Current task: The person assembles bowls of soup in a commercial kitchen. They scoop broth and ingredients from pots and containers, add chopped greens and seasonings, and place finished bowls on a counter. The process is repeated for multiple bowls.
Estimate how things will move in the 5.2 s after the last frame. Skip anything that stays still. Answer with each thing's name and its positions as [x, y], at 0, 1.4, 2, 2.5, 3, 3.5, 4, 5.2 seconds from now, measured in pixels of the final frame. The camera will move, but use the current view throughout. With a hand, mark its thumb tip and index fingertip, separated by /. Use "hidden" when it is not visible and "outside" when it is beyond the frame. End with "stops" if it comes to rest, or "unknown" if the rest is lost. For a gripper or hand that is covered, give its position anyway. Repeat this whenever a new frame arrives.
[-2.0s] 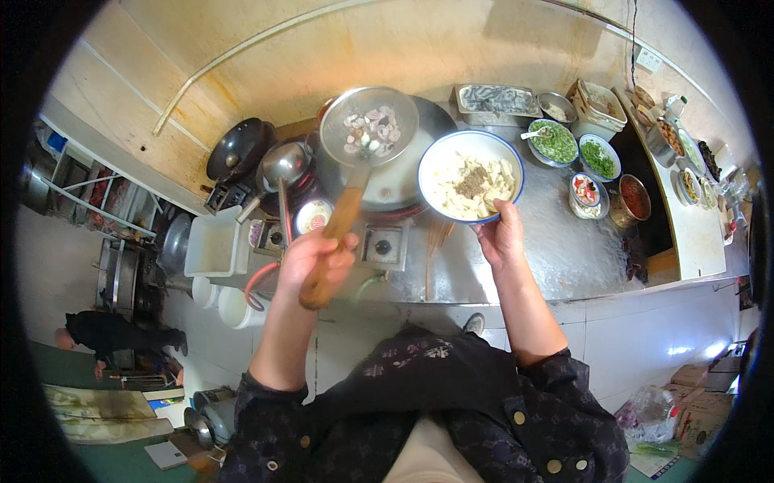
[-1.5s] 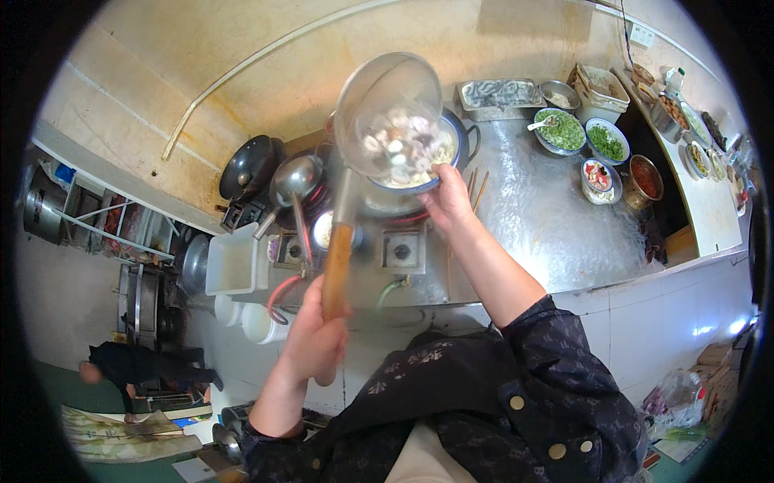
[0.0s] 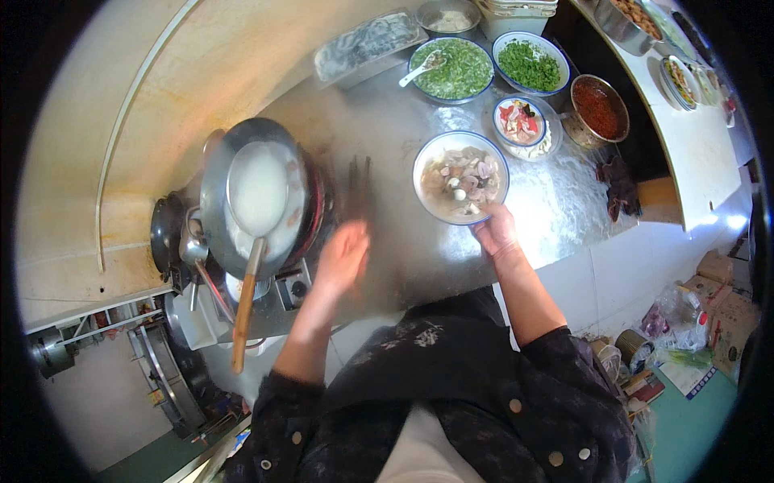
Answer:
blue-rimmed bowl of meat soup: [461, 178] [450, 156] [451, 153] [452, 161] [453, 166] [456, 166] [451, 154] [427, 174]
white soup spoon: [422, 68] [415, 78] [435, 132] [523, 52] [529, 80] [520, 68] [442, 130] [422, 69]
left hand: [363, 240]/[365, 233] [401, 81]/[403, 82] [409, 156]/[413, 146] [510, 55]/[510, 52] [519, 76]/[516, 78] [505, 66]/[507, 67] [418, 153]/[416, 143] [242, 307]/[239, 310]
right hand: [482, 202]/[475, 183] [476, 180]/[470, 163] [477, 176]/[470, 163] [474, 180]/[469, 165] [467, 184]/[466, 161] [470, 182]/[467, 162] [474, 179]/[473, 152] [386, 243]/[395, 219]

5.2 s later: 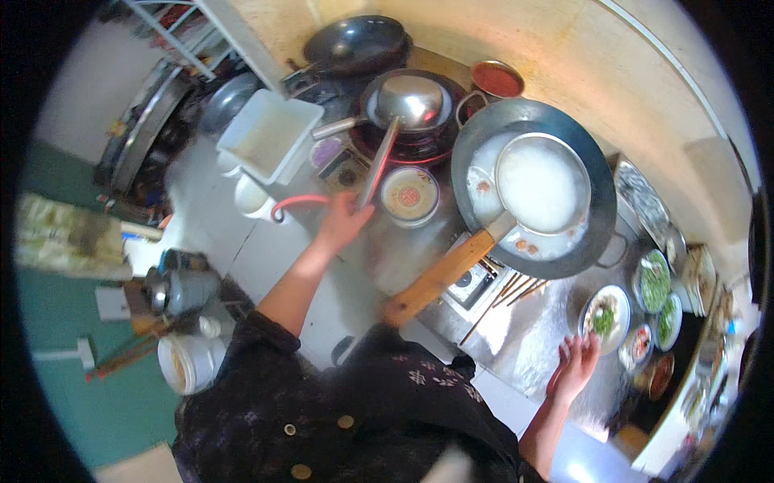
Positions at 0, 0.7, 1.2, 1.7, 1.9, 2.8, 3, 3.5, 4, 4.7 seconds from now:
large steel ladle: [400, 118] [583, 152] [562, 209] [530, 216] [581, 241] [630, 373] [630, 370] [638, 373] [641, 377] [662, 308]
left hand: [362, 205]/[351, 201] [453, 262]/[459, 216] [430, 284]/[463, 273] [400, 233]/[434, 254] [416, 263]/[426, 273] [468, 343]/[469, 343] [470, 348]/[470, 346] [466, 352]/[467, 349] [468, 354]/[470, 352] [446, 333]/[451, 329]
right hand: [578, 343]/[589, 333] [546, 254]/[563, 235] [541, 292]/[552, 283] [520, 289]/[516, 292] [562, 334]/[557, 334] [597, 420]/[594, 423] [597, 419]/[594, 421] [600, 419]/[601, 414] [605, 427]/[607, 420] [633, 392]/[633, 375]

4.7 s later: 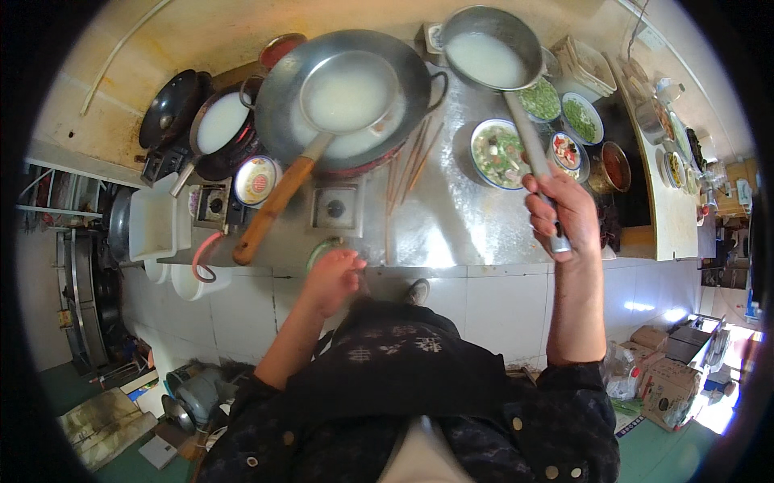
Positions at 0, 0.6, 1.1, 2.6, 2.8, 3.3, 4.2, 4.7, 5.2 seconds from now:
blue-rimmed bowl of meat soup: [502, 153] [502, 153] [493, 157] [583, 211] [586, 207] [589, 207] [587, 208] [596, 237] [595, 408]
large steel ladle: [508, 88] [373, 96] [357, 99] stops
metal chili spoon: hidden hidden hidden [616, 166] [615, 171] [600, 163] [600, 194] hidden hidden
left hand: [351, 259]/[355, 254] [336, 255]/[341, 251] [488, 229]/[489, 215] [611, 162]/[609, 162] [613, 166]/[609, 168] [594, 147]/[594, 154] [592, 194]/[593, 193] [593, 150]/[593, 149] [556, 167]/[554, 151]
right hand: [544, 175]/[530, 162] [375, 168]/[396, 149] [505, 185]/[502, 180] [586, 236]/[581, 226] [591, 230]/[583, 220] [597, 233]/[584, 219] [589, 231]/[585, 221] [593, 264]/[589, 251] [574, 426]/[580, 410]

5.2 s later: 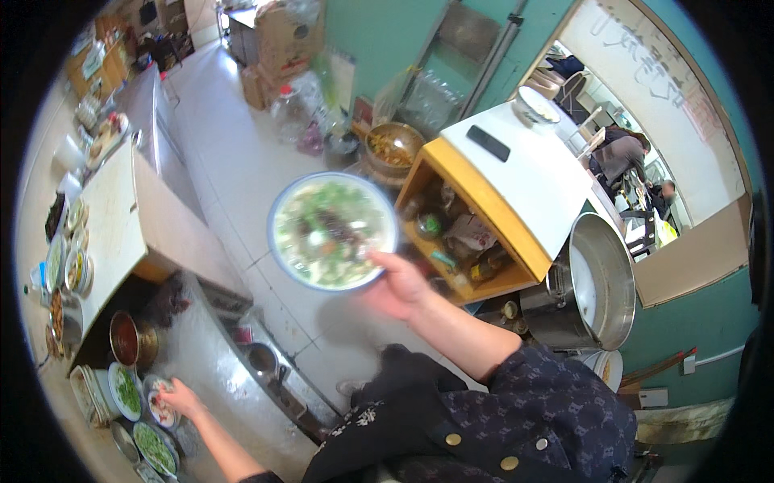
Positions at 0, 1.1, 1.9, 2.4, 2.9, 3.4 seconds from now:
blue-rimmed bowl of meat soup: [333, 232] [576, 165] hidden hidden hidden hidden
blue-rimmed bowl of pale bread pieces: [536, 106] [536, 106] [541, 102] [342, 224] [236, 431] [232, 454]
left hand: [169, 378]/[160, 382] [373, 249]/[372, 249] [359, 353]/[356, 353] [282, 469]/[278, 464] outside outside
right hand: [368, 249]/[347, 241] [588, 179]/[576, 174] [540, 125]/[532, 127] [378, 244]/[350, 223] [261, 414]/[245, 409] [236, 426]/[238, 432]

